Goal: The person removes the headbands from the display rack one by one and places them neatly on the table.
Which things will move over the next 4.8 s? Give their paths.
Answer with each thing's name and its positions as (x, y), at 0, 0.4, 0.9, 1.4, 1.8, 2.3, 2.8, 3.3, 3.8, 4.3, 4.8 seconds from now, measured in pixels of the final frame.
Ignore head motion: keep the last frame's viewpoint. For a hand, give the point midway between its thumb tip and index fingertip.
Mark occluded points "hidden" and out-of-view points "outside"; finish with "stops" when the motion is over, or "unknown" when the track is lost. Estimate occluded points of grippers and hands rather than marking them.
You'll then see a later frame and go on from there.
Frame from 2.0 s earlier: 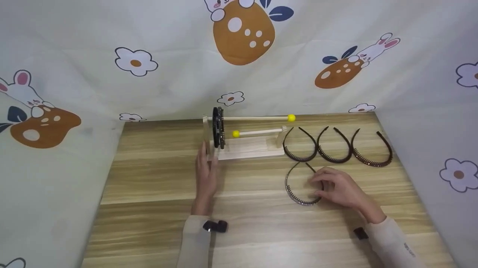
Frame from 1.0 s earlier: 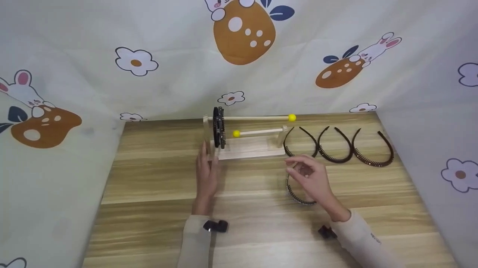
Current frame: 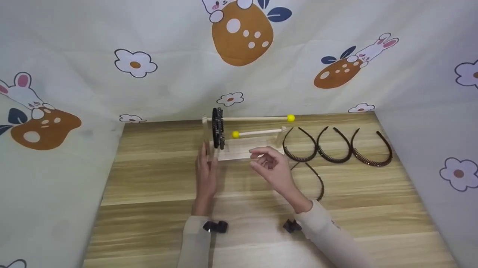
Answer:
dark toothed headband with rhinestones: (221, 128) (221, 128) (221, 128) (221, 128) (221, 127) (222, 127) (228, 125) (234, 121) (239, 117) (246, 114) (254, 114)
right hand: (247, 160) (237, 153) (228, 145) (219, 141) (217, 141) (220, 141) (227, 138) (234, 135) (242, 131) (250, 130) (257, 131)

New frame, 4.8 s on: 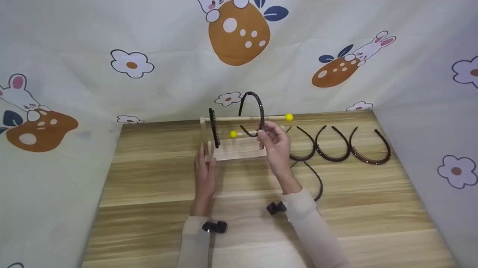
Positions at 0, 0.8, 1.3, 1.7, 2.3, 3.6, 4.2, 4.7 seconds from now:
dark toothed headband with rhinestones: (252, 114) (266, 112) (272, 112) (283, 109) (297, 109) (313, 130) (318, 147) (328, 160)
right hand: (256, 130) (268, 130) (275, 130) (285, 128) (297, 127) (317, 148) (324, 166) (334, 179)

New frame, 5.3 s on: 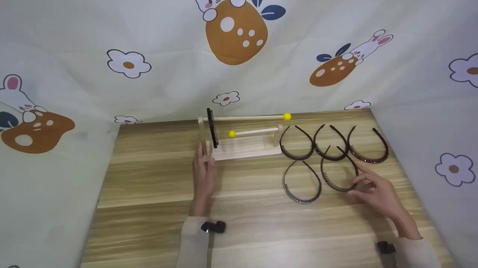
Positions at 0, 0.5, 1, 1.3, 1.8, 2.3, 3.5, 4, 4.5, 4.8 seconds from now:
dark toothed headband with rhinestones: (339, 170) (343, 182) stops
right hand: (348, 192) (353, 200) (353, 203) (352, 203) (351, 204) (341, 187) (268, 155) (244, 150) (227, 142) (217, 140)

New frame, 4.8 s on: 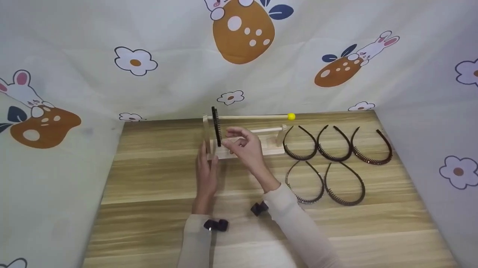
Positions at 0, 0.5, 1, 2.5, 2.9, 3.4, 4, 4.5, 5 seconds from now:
black toothed headband: (217, 126) (216, 125) (217, 125) (235, 116) (243, 114) (255, 113) (269, 113) (283, 112) (297, 111)
right hand: (221, 138) (213, 138) (214, 136) (235, 128) (245, 126) (257, 126) (271, 126) (285, 126) (299, 125)

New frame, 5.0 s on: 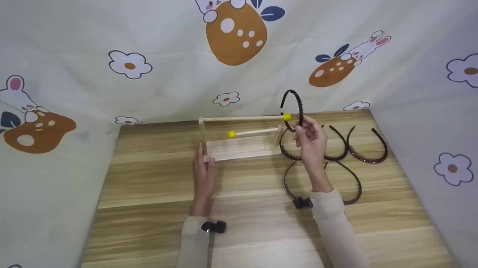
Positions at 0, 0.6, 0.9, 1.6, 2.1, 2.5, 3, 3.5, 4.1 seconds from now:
black toothed headband: (292, 111) (302, 115) (314, 122) (325, 132) (337, 137) (350, 146) (367, 159) (383, 174) (386, 187)
right hand: (294, 125) (303, 130) (312, 135) (327, 150) (339, 158) (355, 167) (373, 182) (389, 195) (392, 210)

